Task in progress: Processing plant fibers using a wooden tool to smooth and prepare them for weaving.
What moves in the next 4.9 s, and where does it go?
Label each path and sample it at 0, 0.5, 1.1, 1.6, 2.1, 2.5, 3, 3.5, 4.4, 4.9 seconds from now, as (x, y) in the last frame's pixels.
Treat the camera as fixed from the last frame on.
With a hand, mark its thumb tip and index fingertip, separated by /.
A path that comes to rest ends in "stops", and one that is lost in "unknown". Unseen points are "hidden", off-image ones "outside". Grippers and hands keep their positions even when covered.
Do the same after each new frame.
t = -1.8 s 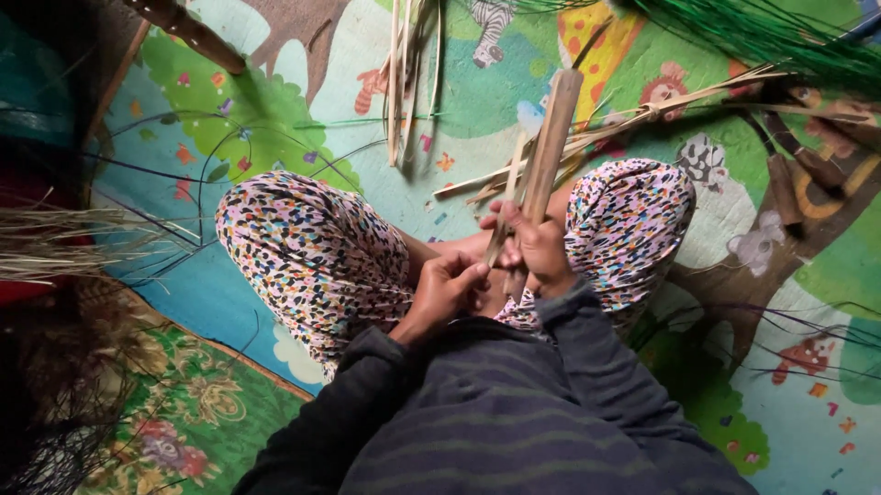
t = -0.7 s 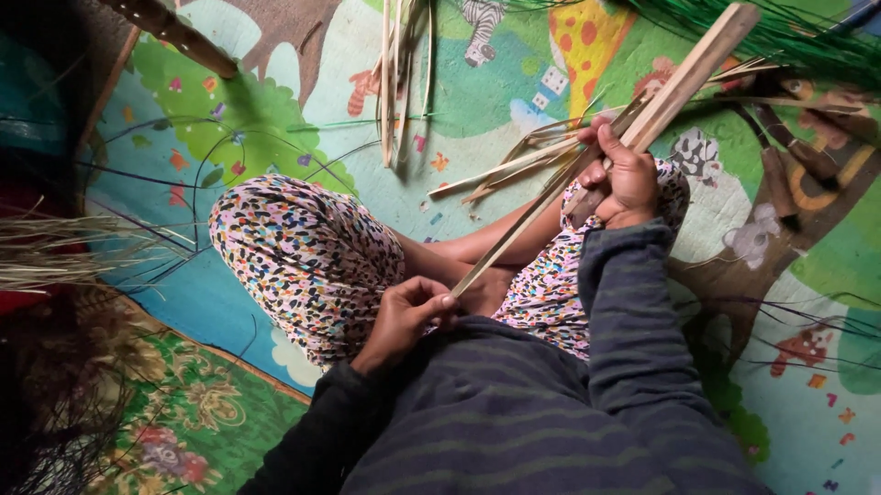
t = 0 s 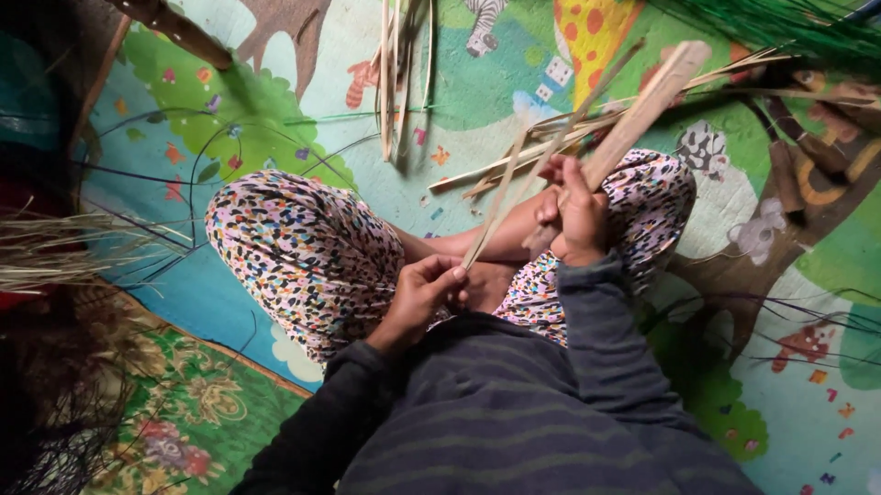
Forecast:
wooden smoothing stick: (615, 148) (569, 166) (549, 165) (562, 170) (648, 157) (717, 143) (743, 165) (715, 146) (577, 134) (463, 143)
short pale fiber strip: (498, 202) (523, 177) (507, 172) (384, 70) hidden hidden hidden hidden hidden hidden
pale fiber strip: (546, 157) (529, 166) (505, 172) (512, 195) (571, 192) (585, 196) (386, 24) (386, 53) hidden hidden
long curved fiber strip: (526, 154) (526, 154) (526, 154) (526, 154) (526, 154) (526, 154) (526, 154) (526, 154) (552, 161) (554, 151)
left hand: (463, 271)/(464, 264) (483, 270)/(481, 264) (506, 189)/(506, 194) (406, 111)/(396, 127) (511, 248)/(505, 269) (490, 247)/(479, 253) (383, 47)/(397, 56) (408, 130)/(394, 126) (455, 217)/(457, 218) (465, 225)/(449, 238)
right hand: (575, 158)/(556, 159) (519, 185)/(509, 196) (499, 214)/(504, 226) (506, 211)/(512, 236) (588, 163)/(571, 174) (663, 138)/(642, 147) (722, 146)/(710, 155) (694, 150)/(677, 131) (534, 191)/(517, 197) (444, 183)/(458, 206)

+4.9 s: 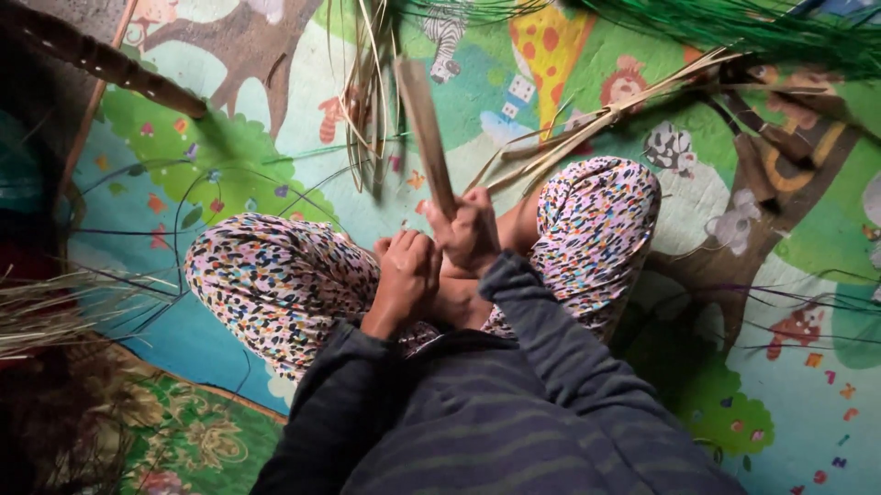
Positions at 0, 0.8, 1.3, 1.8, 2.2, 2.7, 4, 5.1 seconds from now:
wooden smoothing stick: (434, 162) (568, 80) (562, 107) (668, 133) (429, 234) (454, 137) (507, 112) (479, 185)
long curved fiber strip: (482, 176) (363, 242) (457, 97) (458, 115) stops
long flat fiber strip: hidden hidden hidden (526, 145) (504, 156) (486, 175) (457, 252) (478, 219)
left hand: (444, 242)/(430, 256) (83, 381)/(110, 394) (395, 206)/(383, 173) (452, 206)/(448, 207) (430, 239)/(423, 258) (414, 281)/(400, 310) (438, 279)/(435, 288) (467, 253)/(474, 252)
right hand: (420, 203)/(437, 224) (542, 113)/(543, 141) (526, 152)/(511, 156) (632, 149)/(620, 169) (423, 245)/(428, 232) (430, 183)/(448, 220) (496, 139)/(518, 150) (468, 200)/(489, 230)

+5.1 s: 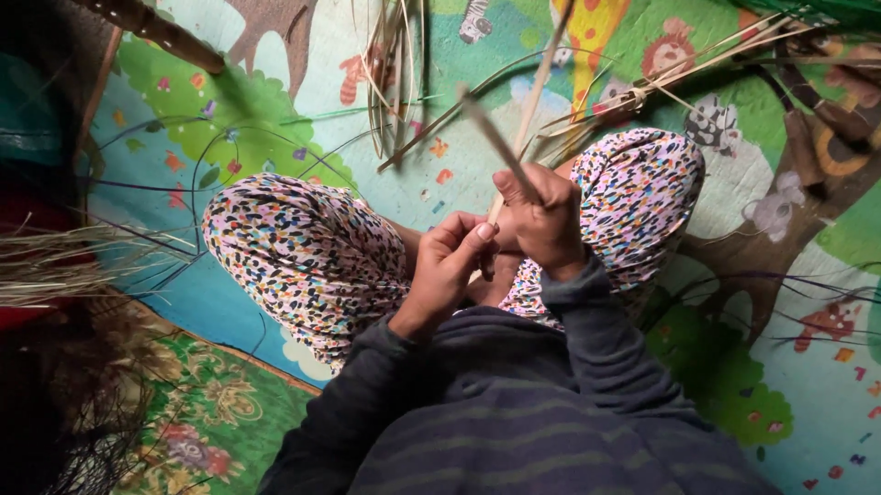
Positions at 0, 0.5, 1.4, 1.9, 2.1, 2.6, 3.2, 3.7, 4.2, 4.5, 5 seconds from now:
wooden smoothing stick: (507, 155) (739, 94) (475, 163) (542, 85) (597, 70) (734, 45) (585, 114) (606, 104) (606, 100) (537, 144) (851, 83)
long flat fiber strip: (502, 193) (503, 188) (483, 235) (503, 218) (519, 207) (520, 225) (461, 164) (520, 179) (540, 219) (515, 246) (440, 120)
left hand: (488, 228)/(495, 227) (480, 235)/(485, 236) (482, 240)/(474, 243) (475, 270)/(477, 277) (459, 282)/(464, 289) (394, 323)/(398, 332) (431, 233)/(440, 235) (481, 278)/(481, 285) (463, 235)/(464, 215) (482, 141)/(481, 132) (269, 104)/(275, 105)
right hand: (494, 172)/(513, 204) (663, 103)/(645, 137) (468, 207)/(486, 223) (519, 135)/(543, 144) (566, 101)/(599, 117) (703, 52)/(721, 75) (524, 168)/(498, 176) (533, 129)/(518, 158) (523, 153)/(534, 170) (484, 200)/(497, 212) (811, 134)/(835, 143)

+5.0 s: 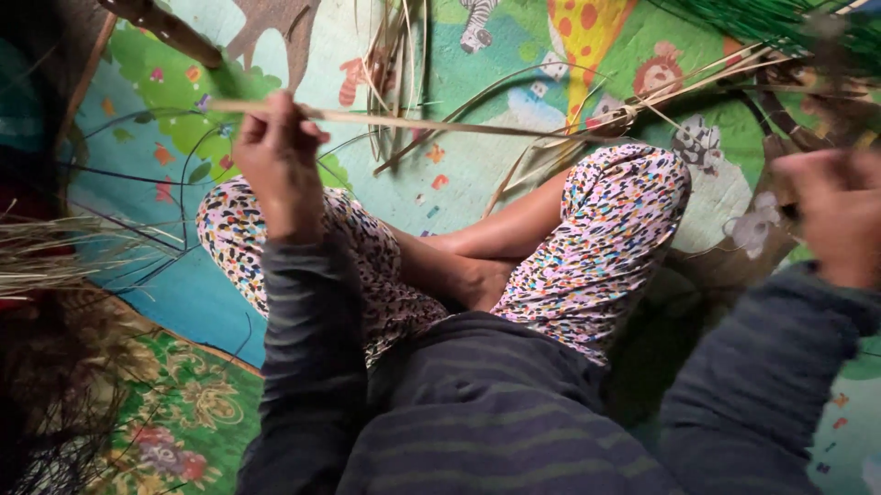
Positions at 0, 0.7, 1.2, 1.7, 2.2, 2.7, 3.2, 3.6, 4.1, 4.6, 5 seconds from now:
wooden smoothing stick: (830, 117) (579, 142) (490, 160) (639, 89) (835, 117) (654, 249) (678, 216) (627, 206) (626, 195) (657, 187) (807, 218)
long flat fiber strip: (447, 127) (603, 191) (546, 190) (595, 167) (613, 219) (617, 222) (581, 234) (545, 220) (535, 232) (544, 261) (677, 209)
left hand: (279, 100)/(284, 101) (494, 221)/(492, 211) (495, 236)/(481, 244) (438, 282)/(436, 298) (425, 300)/(419, 321) (424, 301)/(411, 326) (431, 268)/(419, 229) (551, 226)/(534, 220) (512, 184)/(489, 154) (478, 155)/(472, 171) (481, 254)/(500, 268)
right hand: (792, 162)/(814, 171) (553, 185)/(563, 210) (479, 200)/(501, 222) (614, 119)/(619, 154) (786, 132)/(773, 140) (619, 233)/(598, 241) (587, 219)/(595, 240) (533, 245)/(537, 243) (526, 244)/(530, 250) (555, 224)/(558, 239) (775, 183)/(786, 191)

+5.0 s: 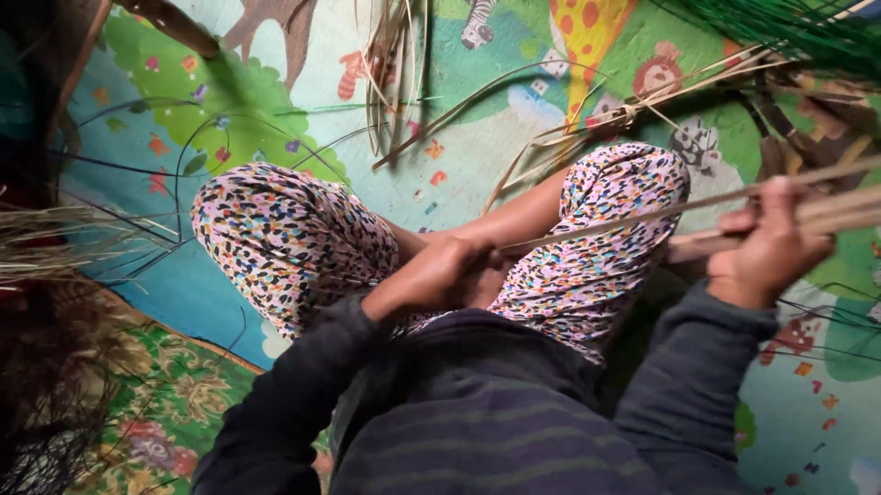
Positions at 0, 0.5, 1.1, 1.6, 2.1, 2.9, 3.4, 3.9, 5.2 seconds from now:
wooden smoothing stick: (812, 220) (756, 173) (569, 176) (511, 164) (718, 123) (533, 140) (583, 114) (543, 125) (659, 107)
long flat fiber strip: (681, 208) (628, 181) (589, 213) (604, 214) (626, 218) (536, 230) (558, 210) (547, 202) (581, 215)
left hand: (482, 250)/(500, 264) (537, 227)/(531, 173) (531, 248)/(525, 236) (500, 249)/(494, 248) (458, 302)/(452, 307) (491, 309)/(464, 319) (461, 318)/(439, 322) (478, 354)/(459, 358) (492, 291)/(484, 290)
right hand: (781, 184)/(793, 192) (697, 193)/(686, 205) (533, 206)/(536, 211) (499, 210)/(521, 231) (672, 164)/(664, 194) (509, 199)/(535, 221) (581, 187)/(567, 176) (531, 182)/(543, 197) (619, 148)/(635, 172)

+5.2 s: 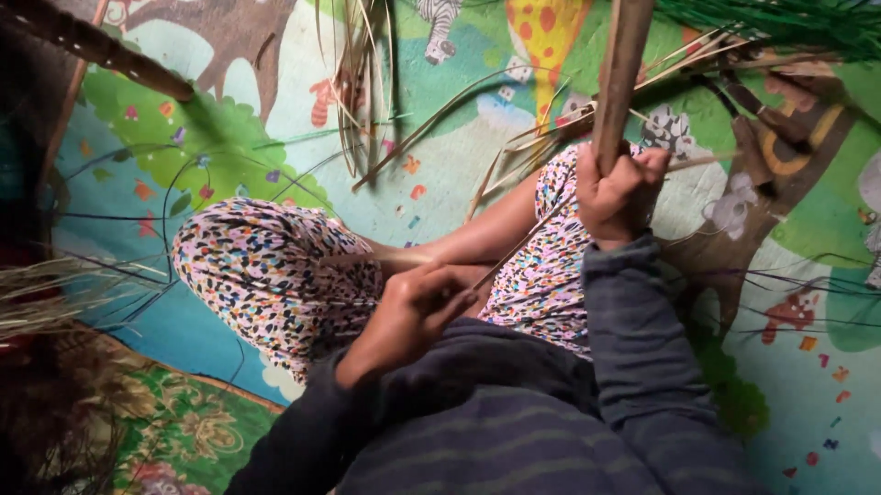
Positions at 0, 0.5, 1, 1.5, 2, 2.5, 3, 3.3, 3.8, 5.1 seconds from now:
wooden smoothing stick: (614, 103) (431, 172) (563, 96) (647, 75) (754, 84) (531, 153) (557, 115) (604, 106) (517, 184) (609, 120)
long flat fiber strip: (551, 216) (453, 245) (477, 259) (448, 265) (305, 245) (447, 204) (474, 248) (475, 256) (407, 231) (495, 231)
left hand: (470, 300)/(463, 299) (466, 259)/(455, 258) (438, 309)/(422, 321) (343, 342)/(333, 354) (272, 289)/(274, 291) (453, 230)/(451, 235) (459, 292)/(455, 295) (438, 325)/(441, 327) (405, 218)/(417, 229) (462, 294)/(451, 305)
right hand: (582, 146)/(601, 168) (439, 223)/(468, 236) (540, 146)/(565, 164) (613, 118)/(628, 135) (719, 89)/(721, 98) (482, 199)/(470, 206) (501, 164)/(494, 163) (549, 132)/(538, 134) (455, 209)/(460, 242) (543, 153)/(530, 153)

